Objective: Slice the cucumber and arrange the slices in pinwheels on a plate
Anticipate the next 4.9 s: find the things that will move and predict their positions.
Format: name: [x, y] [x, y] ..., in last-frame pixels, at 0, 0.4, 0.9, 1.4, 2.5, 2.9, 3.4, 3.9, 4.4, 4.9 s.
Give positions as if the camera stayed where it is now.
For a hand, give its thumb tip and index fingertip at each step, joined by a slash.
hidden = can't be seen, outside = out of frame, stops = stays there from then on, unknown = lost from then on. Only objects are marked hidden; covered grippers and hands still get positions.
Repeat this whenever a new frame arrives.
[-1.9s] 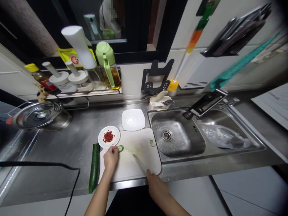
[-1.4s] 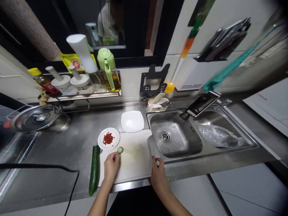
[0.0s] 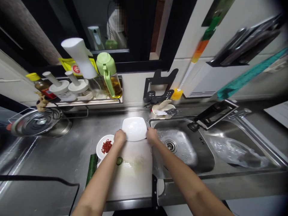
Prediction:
white square plate: [135, 129] [135, 128] [138, 147] [139, 155] stops
thin cucumber slice: hidden hidden hidden hidden hidden hidden hidden [118, 160] [130, 162] [139, 144]
left hand: [124, 133]/[122, 133] [124, 131]/[123, 131] [124, 152]/[124, 152] [125, 160]/[125, 159] [115, 162]/[116, 158] [115, 162]/[117, 161] [115, 162]/[117, 162] [116, 164]/[116, 163] [129, 159]/[128, 158] [136, 140]/[137, 140]
right hand: [149, 131]/[148, 130] [148, 131]/[147, 129] [154, 147]/[152, 146] [156, 158]/[154, 156] [156, 165]/[155, 160] [150, 165]/[148, 159] [130, 165]/[124, 162] [122, 162]/[119, 162] [135, 163]/[132, 164] [142, 146]/[142, 143]

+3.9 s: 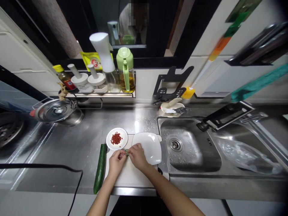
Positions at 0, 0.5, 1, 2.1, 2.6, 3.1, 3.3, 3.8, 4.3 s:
thin cucumber slice: [127, 152] [139, 154] [147, 139] [146, 137] stops
left hand: [125, 154]/[125, 154] [138, 151]/[136, 150] [144, 135]/[145, 135] [142, 141]/[146, 136] [142, 143]/[146, 137] [142, 143]/[147, 137] [143, 143]/[147, 136] [138, 142]/[142, 135] [124, 155]/[123, 151]
right hand: [130, 153]/[128, 153] [143, 156]/[141, 156] [150, 141]/[150, 138] [150, 145]/[147, 140] [150, 147]/[146, 141] [150, 148]/[146, 140] [149, 147]/[145, 141] [150, 147]/[147, 141] [152, 159]/[149, 154]

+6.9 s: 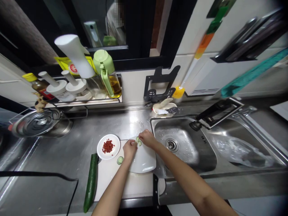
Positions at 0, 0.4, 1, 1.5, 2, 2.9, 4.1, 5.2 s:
thin cucumber slice: hidden hidden hidden hidden hidden hidden [137, 171] [150, 154]
left hand: [135, 143]/[136, 142] [136, 143]/[136, 141] [136, 143]/[135, 141] [136, 148]/[137, 143] [135, 148]/[137, 142] [117, 162]/[118, 160] [136, 171]/[135, 170] [147, 156]/[148, 155]
right hand: [141, 137]/[140, 139] [141, 137]/[140, 139] [142, 138]/[141, 139] [144, 144]/[140, 140] [144, 144]/[140, 140] [144, 168]/[139, 164] [140, 169]/[137, 168] [153, 151]/[151, 152]

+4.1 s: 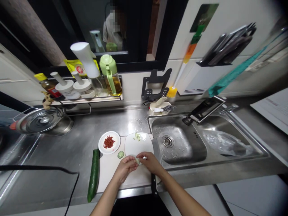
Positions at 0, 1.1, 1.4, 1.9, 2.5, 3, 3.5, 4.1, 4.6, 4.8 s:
thin cucumber slice: [137, 160] [148, 147] stops
thin cucumber slice: hidden hidden hidden hidden hidden hidden hidden [122, 153] [132, 160] [139, 162]
left hand: [136, 160]/[135, 160] [145, 149]/[146, 148] [145, 147]/[146, 147] [146, 153]/[148, 148] [146, 153]/[148, 147] [146, 153]/[148, 147] [119, 157]/[120, 152] [120, 155]/[121, 153] [132, 160]/[130, 160] [140, 161]/[138, 161]
right hand: [140, 159]/[137, 159] [151, 144]/[149, 145] [149, 142]/[149, 144] [153, 154]/[150, 148] [153, 153]/[150, 145] [153, 153]/[150, 145] [147, 163]/[145, 157] [144, 166]/[142, 160] [140, 163]/[138, 159] [141, 160]/[139, 162]

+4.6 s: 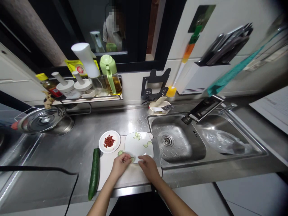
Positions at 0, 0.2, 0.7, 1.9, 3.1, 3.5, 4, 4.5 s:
thin cucumber slice: [132, 159] [139, 161] [146, 157] [147, 144] stops
thin cucumber slice: hidden hidden hidden hidden hidden hidden [121, 152] [127, 155]
left hand: [132, 158]/[130, 159] [140, 159]/[138, 160] [146, 153]/[144, 154] [145, 142]/[146, 143] [143, 141]/[145, 142] [118, 154]/[118, 153] [119, 154]/[120, 150] [125, 156]/[125, 156]
right hand: [140, 161]/[138, 158] [141, 159]/[139, 160] [148, 156]/[146, 157] [151, 145]/[150, 146] [153, 147]/[152, 148] [152, 156]/[150, 157] [148, 160]/[146, 161] [142, 159]/[139, 156]

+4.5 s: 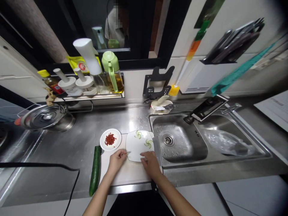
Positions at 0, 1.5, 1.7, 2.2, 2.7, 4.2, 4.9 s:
thin cucumber slice: [128, 153] [141, 156] stops
thin cucumber slice: hidden hidden hidden hidden hidden [122, 151] [137, 155]
left hand: [126, 154]/[126, 154] [137, 153]/[139, 154] [137, 152]/[138, 153] [134, 159]/[142, 155] [133, 160]/[142, 154] [120, 153]/[121, 152] [135, 151]/[135, 154]
right hand: [143, 158]/[140, 155] [144, 157]/[143, 155] [144, 156]/[143, 157] [147, 165]/[141, 159] [145, 165]/[140, 159] [148, 168]/[143, 164] [140, 154]/[138, 154]

